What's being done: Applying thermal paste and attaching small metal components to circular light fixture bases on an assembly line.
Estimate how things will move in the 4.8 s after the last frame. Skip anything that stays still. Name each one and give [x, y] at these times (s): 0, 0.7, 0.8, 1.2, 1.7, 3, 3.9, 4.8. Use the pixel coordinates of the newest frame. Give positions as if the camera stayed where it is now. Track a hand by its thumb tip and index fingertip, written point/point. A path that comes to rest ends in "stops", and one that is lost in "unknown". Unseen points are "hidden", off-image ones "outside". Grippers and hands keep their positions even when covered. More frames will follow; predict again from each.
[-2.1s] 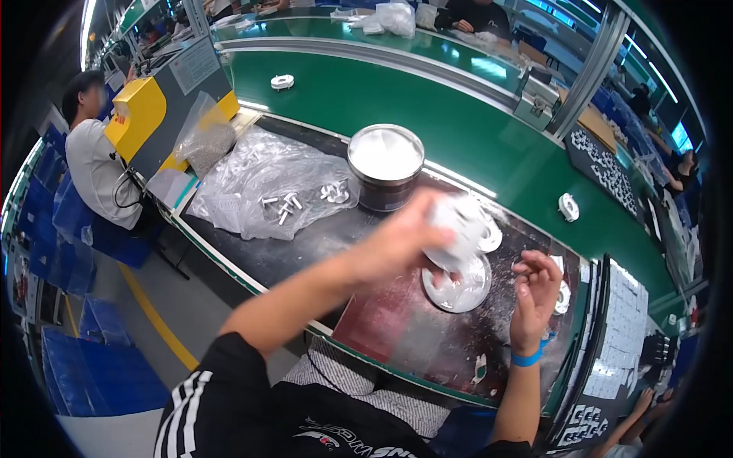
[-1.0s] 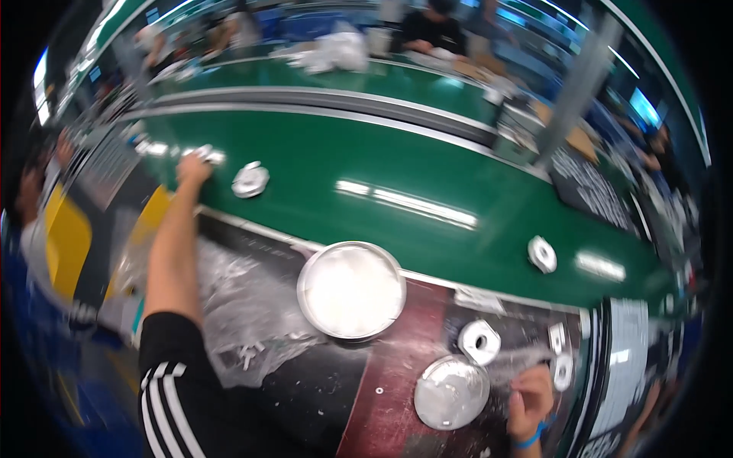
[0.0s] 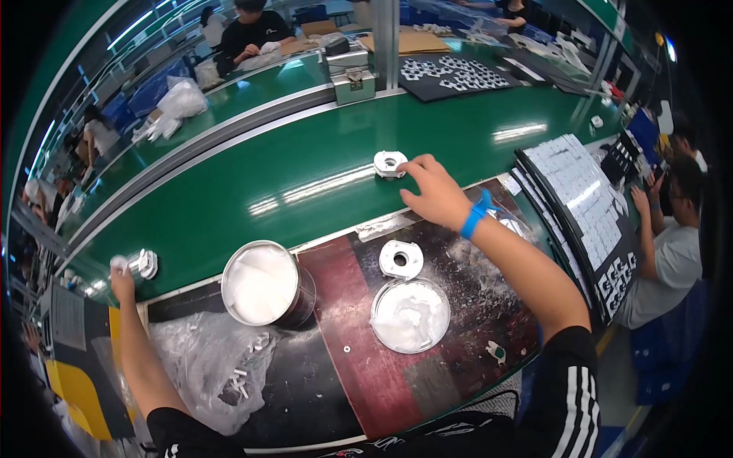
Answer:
white circular fixture base: [119, 264] outside outside outside outside [372, 337] [433, 359] [431, 354]
white circular fixture base: [391, 164] [437, 231] [443, 236] stops
small white flat-headed pin: hidden hidden hidden hidden hidden [449, 238] [428, 368] [437, 307]
left hand: [127, 267]/[119, 265] [320, 443]/[310, 432] [373, 456]/[362, 444] outside outside [350, 284]/[332, 266] [378, 308]/[389, 282] [342, 306]/[354, 292]
right hand: [407, 191]/[402, 171] [446, 251]/[449, 237] [445, 250]/[446, 230] [276, 384]/[264, 376] [234, 344]/[222, 337] [448, 251]/[441, 229] [439, 363]/[432, 365] [448, 304]/[443, 303]

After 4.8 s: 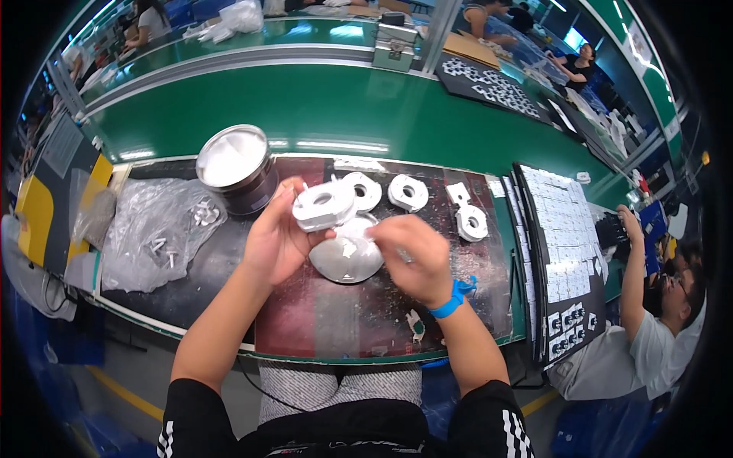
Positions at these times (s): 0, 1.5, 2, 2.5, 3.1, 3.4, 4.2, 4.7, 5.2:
white circular fixture base: [324, 205] [340, 229] [297, 183] [297, 184] [302, 188] [300, 185] [304, 195] stops
small white flat-headed pin: [371, 235] [388, 249] [371, 241] [349, 251] [352, 254] [357, 243] [349, 245] stops
left hand: [287, 190]/[303, 186] [356, 251]/[338, 192] [276, 178]/[310, 172] [291, 179]/[305, 172] [292, 178]/[305, 172] [283, 175]/[313, 172] [311, 194]/[312, 175] stops
right hand: [384, 240]/[377, 230] [385, 261]/[387, 244] [379, 241]/[380, 232] [367, 256]/[362, 249] [365, 259]/[361, 252] [371, 247]/[369, 227] [363, 250]/[364, 233] [362, 253]/[360, 245] [365, 254]/[359, 241]

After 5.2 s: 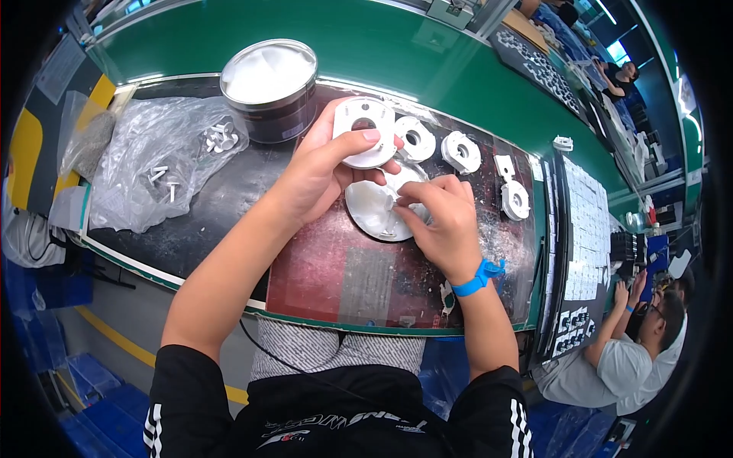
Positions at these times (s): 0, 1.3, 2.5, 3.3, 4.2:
white circular fixture base: [364, 132] [417, 215] [417, 217] hidden [416, 208]
small white flat-headed pin: [393, 202] [458, 177] [453, 178] [452, 178] [439, 173]
left hand: [375, 130]/[376, 109] [429, 228]/[435, 181] [433, 239]/[435, 189] unknown
right hand: [409, 210]/[408, 194] [461, 187]/[469, 165] [455, 186]/[463, 178] [456, 184]/[460, 176] [447, 198]/[450, 180]

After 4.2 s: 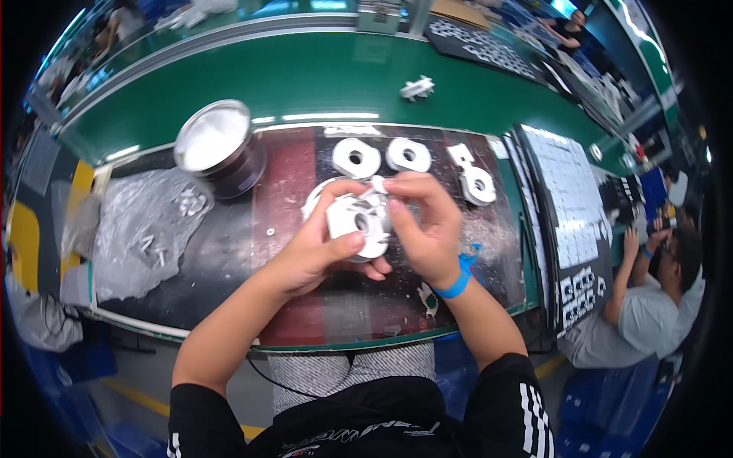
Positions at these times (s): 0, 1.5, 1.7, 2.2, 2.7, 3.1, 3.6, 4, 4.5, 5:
white circular fixture base: [359, 224] [327, 197] [310, 190] [302, 185] [308, 189] [313, 192] [325, 212] [323, 211] [324, 213] [319, 209]
small white flat-headed pin: [376, 185] [325, 154] [311, 147] [305, 148] [303, 152] [327, 155] [340, 166] [351, 175] [351, 178] [345, 174]
square metal plate with black knob: hidden [427, 247] [360, 216] [353, 206] [353, 205] [357, 199] [343, 200] [341, 200] stops
left hand: [362, 234]/[362, 191] [352, 226]/[321, 160] [344, 213]/[308, 154] [338, 206]/[301, 153] [332, 210]/[308, 160] [317, 183]/[319, 160] [315, 177]/[336, 172] [314, 177]/[335, 174] [312, 176]/[335, 176] [319, 177]/[332, 173]
right hand: [391, 206]/[387, 189] [436, 260]/[447, 217] [374, 228]/[363, 184] [362, 221]/[352, 184] [343, 232]/[377, 168] [367, 222]/[376, 188] [360, 225]/[350, 197] [358, 225]/[347, 202] [356, 226]/[345, 204] [351, 224]/[341, 204]

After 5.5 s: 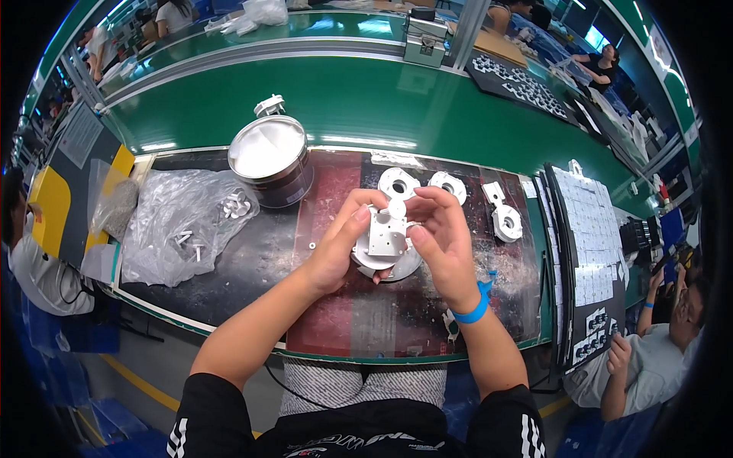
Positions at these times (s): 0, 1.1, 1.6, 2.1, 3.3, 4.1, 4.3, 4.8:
white circular fixture base: [379, 239] [388, 229] [397, 230] [392, 226] [218, 127] stops
white circular fixture base: [269, 106] [269, 106] [269, 106] [269, 106] hidden [179, 101] [138, 204] [226, 396]
left hand: [366, 206]/[382, 206] [379, 225]/[380, 209] [394, 233]/[388, 206] [381, 215]/[379, 198] [212, 77]/[211, 52] [171, 96]/[168, 99] [137, 193]/[136, 161] [230, 380]/[219, 360]
right hand: [411, 233]/[419, 194] [423, 223]/[417, 199] [404, 232]/[409, 202] [421, 218]/[423, 192] [454, 207]/[458, 189] [445, 214]/[448, 205] [307, 274]/[296, 259] [222, 212]/[224, 209]

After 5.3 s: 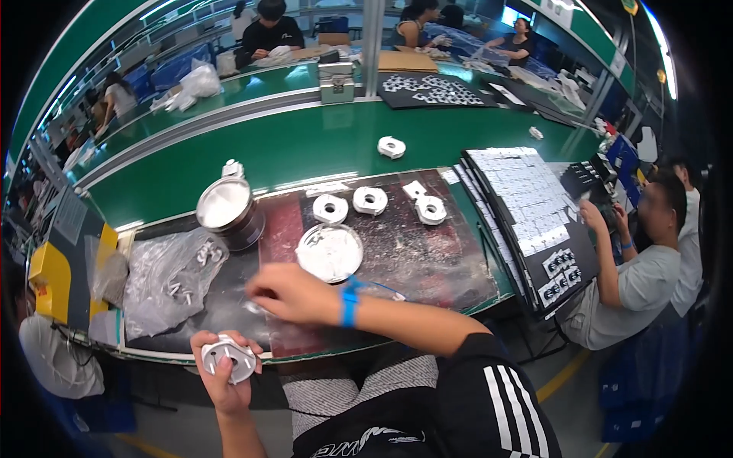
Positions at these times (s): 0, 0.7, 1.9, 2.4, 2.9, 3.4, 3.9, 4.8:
white circular fixture base: [228, 360] [299, 205] [281, 202] [302, 210] [322, 221] [323, 224] [321, 225] [314, 215]
small white flat-headed pin: [253, 307] [382, 281] [334, 259] [364, 213] [370, 204] [364, 209] [367, 207] [324, 199]
left hand: [226, 359]/[212, 333] [281, 194]/[301, 186] [272, 188]/[301, 184] [296, 199]/[312, 192] [329, 216]/[346, 211] [338, 221]/[356, 217] [337, 220]/[357, 218] [305, 204]/[324, 200]
right hand: [261, 297]/[258, 290] [390, 284]/[390, 278] [343, 255]/[339, 250] [365, 221]/[361, 202] [372, 210]/[377, 195] [364, 216]/[371, 202] [366, 215]/[372, 201] [383, 195]/[383, 175]

